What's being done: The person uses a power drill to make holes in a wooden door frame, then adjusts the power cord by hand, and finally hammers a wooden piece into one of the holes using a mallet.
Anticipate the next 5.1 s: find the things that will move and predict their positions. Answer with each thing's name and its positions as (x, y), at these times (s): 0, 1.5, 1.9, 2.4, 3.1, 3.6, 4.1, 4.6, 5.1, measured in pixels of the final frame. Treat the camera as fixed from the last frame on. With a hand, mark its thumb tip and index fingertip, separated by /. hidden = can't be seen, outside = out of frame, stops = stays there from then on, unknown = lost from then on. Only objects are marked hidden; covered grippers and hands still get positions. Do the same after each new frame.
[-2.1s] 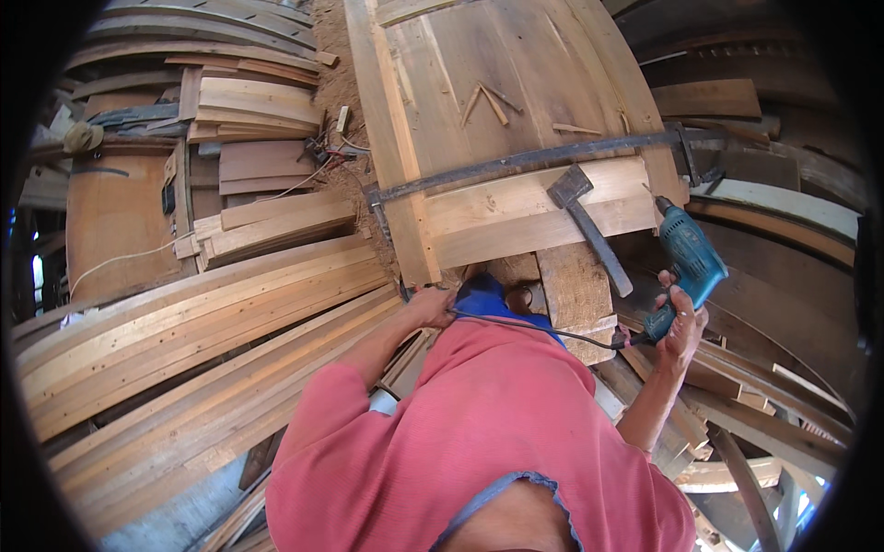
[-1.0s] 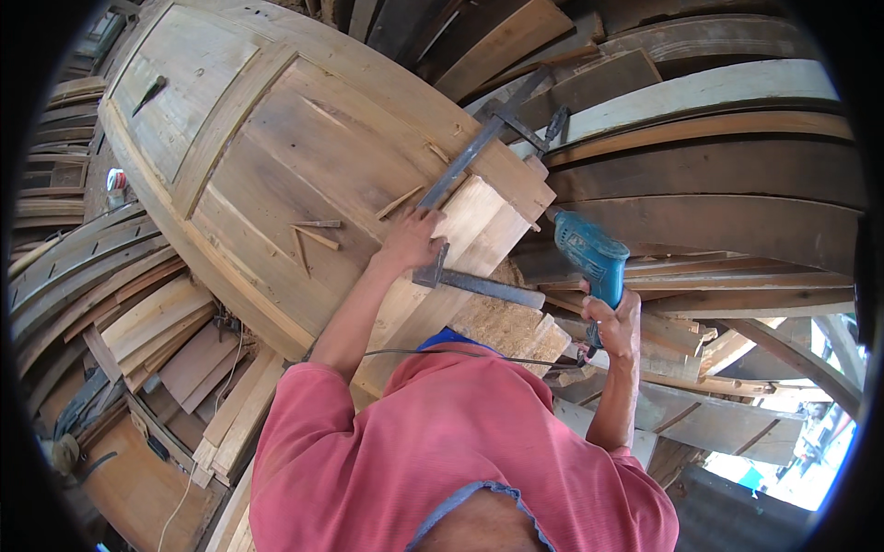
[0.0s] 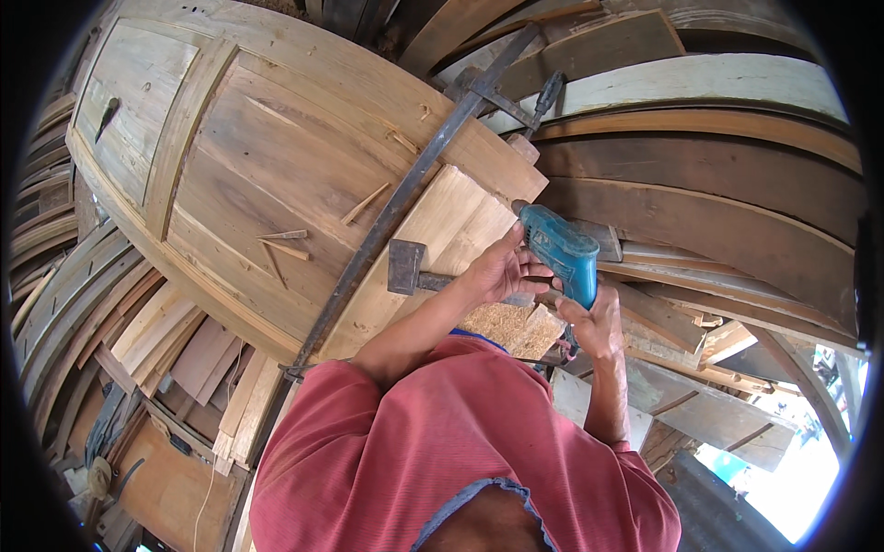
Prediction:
teal corded power drill: (559, 248) (548, 249) (546, 242) (552, 241) (549, 241) (552, 236) (552, 239) (535, 225) (538, 231)
left hand: (515, 223)/(548, 239) (522, 206)/(539, 219) (520, 199)/(542, 215) (518, 197)/(539, 210) (516, 201)/(542, 211) (517, 194)/(543, 206) (517, 197)/(544, 208) (506, 190)/(535, 197) (504, 195)/(536, 204)
right hand: (561, 301)/(568, 300) (563, 299)/(575, 285) (564, 295)/(575, 268) (573, 294)/(581, 258) (572, 285)/(579, 258) (576, 283)/(584, 257) (575, 286)/(582, 262) (563, 272)/(571, 235) (564, 260)/(569, 238)

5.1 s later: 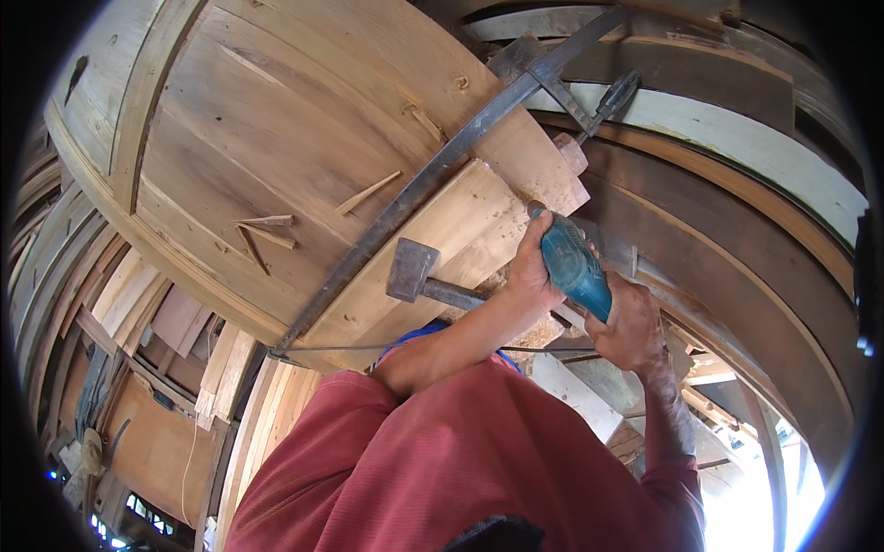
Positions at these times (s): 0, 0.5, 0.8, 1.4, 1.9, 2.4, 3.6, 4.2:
teal corded power drill: (572, 265) (598, 293) (593, 280) (584, 271) (578, 265) (572, 260) (569, 246) (562, 228)
left hand: (541, 209)/(574, 227) (569, 229)/(594, 250) (562, 220)/(582, 234) (550, 209)/(570, 222) (544, 205)/(563, 218) (528, 199)/(564, 214) (525, 188)/(566, 203) (516, 171)/(555, 186)
right hand: (595, 310)/(604, 284) (613, 349)/(622, 325) (601, 341)/(613, 311) (595, 331)/(608, 311) (593, 326)/(605, 303) (591, 325)/(606, 293) (595, 310)/(602, 269) (592, 285)/(600, 248)

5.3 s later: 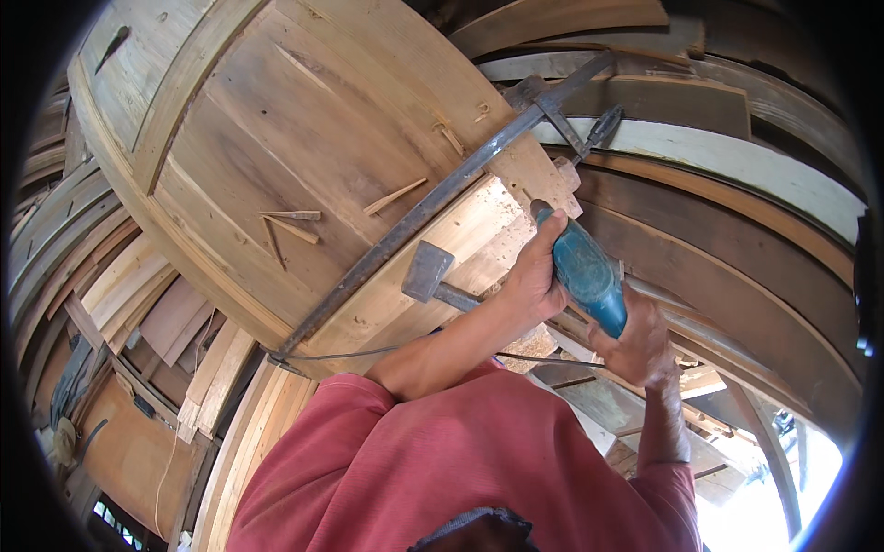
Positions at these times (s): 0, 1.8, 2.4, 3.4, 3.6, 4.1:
teal corded power drill: (586, 270) (281, 441) (278, 472) (278, 506) (262, 486) (227, 446)
left hand: (557, 212)/(572, 227) (249, 441)/(245, 414) (270, 492)/(252, 473) (276, 529)/(257, 516) (253, 507)/(238, 489) (211, 457)/(197, 438)
right hand: (600, 323)/(605, 296) (413, 296)/(426, 268) (414, 290)/(416, 254) outside outside (254, 382)/(251, 372)

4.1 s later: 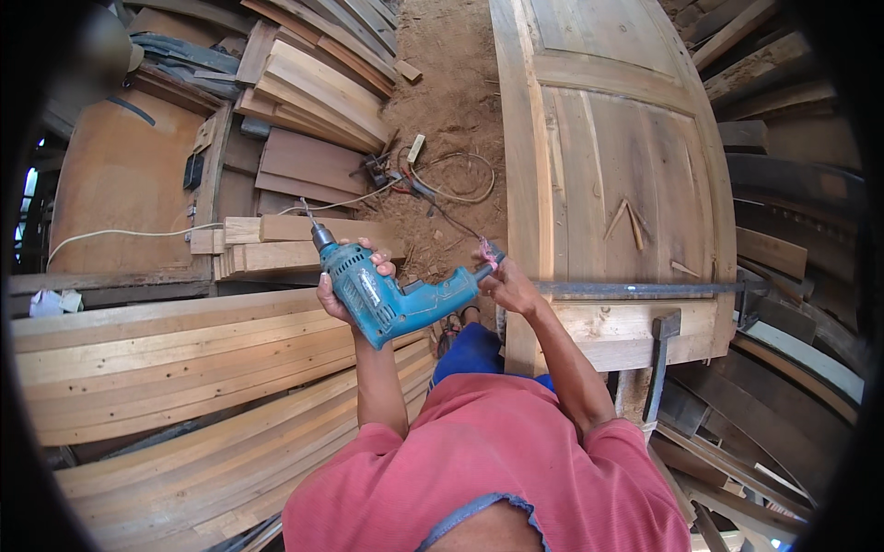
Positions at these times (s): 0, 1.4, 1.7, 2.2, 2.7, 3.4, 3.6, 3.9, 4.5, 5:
teal corded power drill: (373, 295) (405, 272) (379, 202) (355, 235) (351, 233) (311, 197) (331, 230) (317, 168) (364, 121) (358, 65)
white power strip: (416, 148) (416, 148) (416, 148) (416, 148) (416, 148) (399, 205) (422, 255) (441, 222) (476, 163) (366, 223)
left hand: (320, 280)/(341, 242) (381, 242)/(412, 222) (374, 194)/(360, 171) (320, 213)/(349, 196) (357, 226)/(348, 213) (322, 192)/(305, 181) (333, 220)/(331, 206) (275, 156)/(298, 139) (363, 106)/(379, 102) (350, 53)/(353, 48)
right hand: (477, 280)/(471, 271) (471, 248)/(474, 251) (378, 286)/(383, 286) (417, 233)/(418, 233) (389, 222)/(397, 218) (343, 239)/(350, 237) (369, 201)/(379, 198) (385, 199)/(393, 202) (415, 121)/(423, 122) (342, 139)/(349, 156)

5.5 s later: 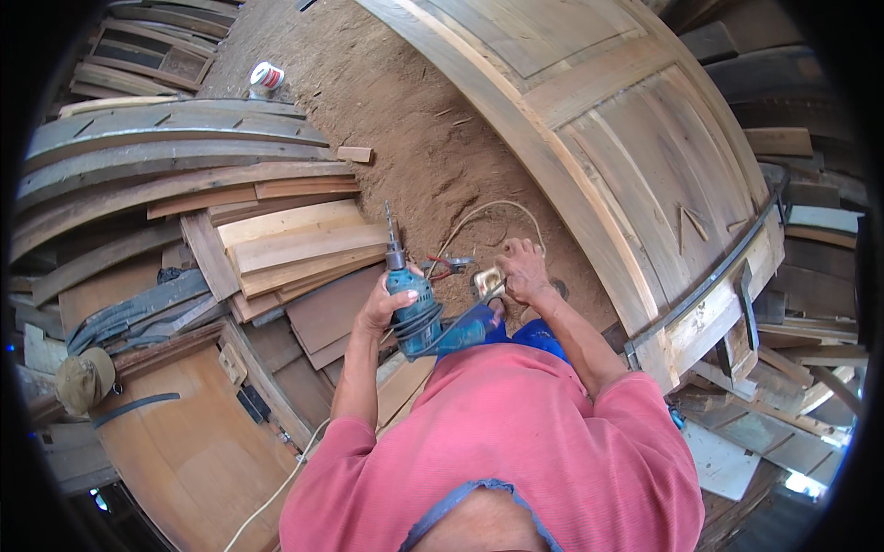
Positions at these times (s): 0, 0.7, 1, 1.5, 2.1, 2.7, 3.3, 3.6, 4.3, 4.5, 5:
teal corded power drill: (417, 313) (470, 338) (480, 330) (493, 327) (490, 338) (490, 328) (507, 341) (507, 346) (507, 341) (505, 342) (486, 341)
white power strip: (488, 283) (481, 291) (479, 287) (497, 280) (478, 282) (481, 269) (495, 284) (492, 300) (493, 298) (490, 297) (520, 222)
left hand: (416, 298)/(418, 274) (450, 295)/(471, 276) (467, 293)/(499, 259) (476, 304)/(505, 262) (476, 325)/(493, 289) (463, 288)/(489, 290) (510, 319)/(474, 268) (521, 338)/(512, 295) (506, 327)/(496, 298) (510, 330)/(496, 296) (476, 327)/(458, 300)
right hand: (505, 271)/(503, 261) (523, 293)/(520, 298) (523, 301)/(526, 289) (534, 281)/(534, 269) (512, 300)/(518, 289) (509, 294)/(516, 284) (524, 297)/(530, 290) (524, 314)/(528, 300) (548, 290)/(545, 273) (522, 324)/(506, 280) (527, 259)/(544, 239)

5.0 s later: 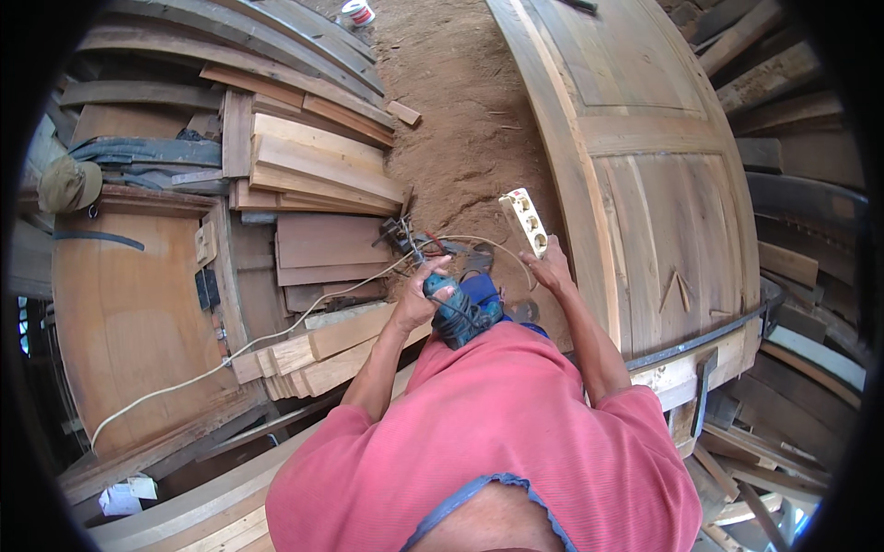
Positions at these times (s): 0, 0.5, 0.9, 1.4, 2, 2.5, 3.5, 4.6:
teal corded power drill: (456, 308) (441, 312) (455, 301) (431, 296) (449, 282) (442, 269) (463, 316) (465, 322)
white power strip: (528, 224) (445, 236) stops
left hand: (453, 290)/(447, 259) (446, 297)/(437, 260) (440, 268)/(447, 248) (393, 241)/(426, 216) (407, 255)/(437, 244) (408, 225)/(458, 196) (458, 269)/(488, 257) (445, 279)/(473, 268)
right hand: (522, 254)/(544, 245) (436, 299)/(437, 286) (506, 233)/(509, 241) (498, 275)/(493, 276) (506, 305)/(504, 307) (509, 293)/(505, 276) (505, 316)/(503, 302) (507, 331)/(499, 317)

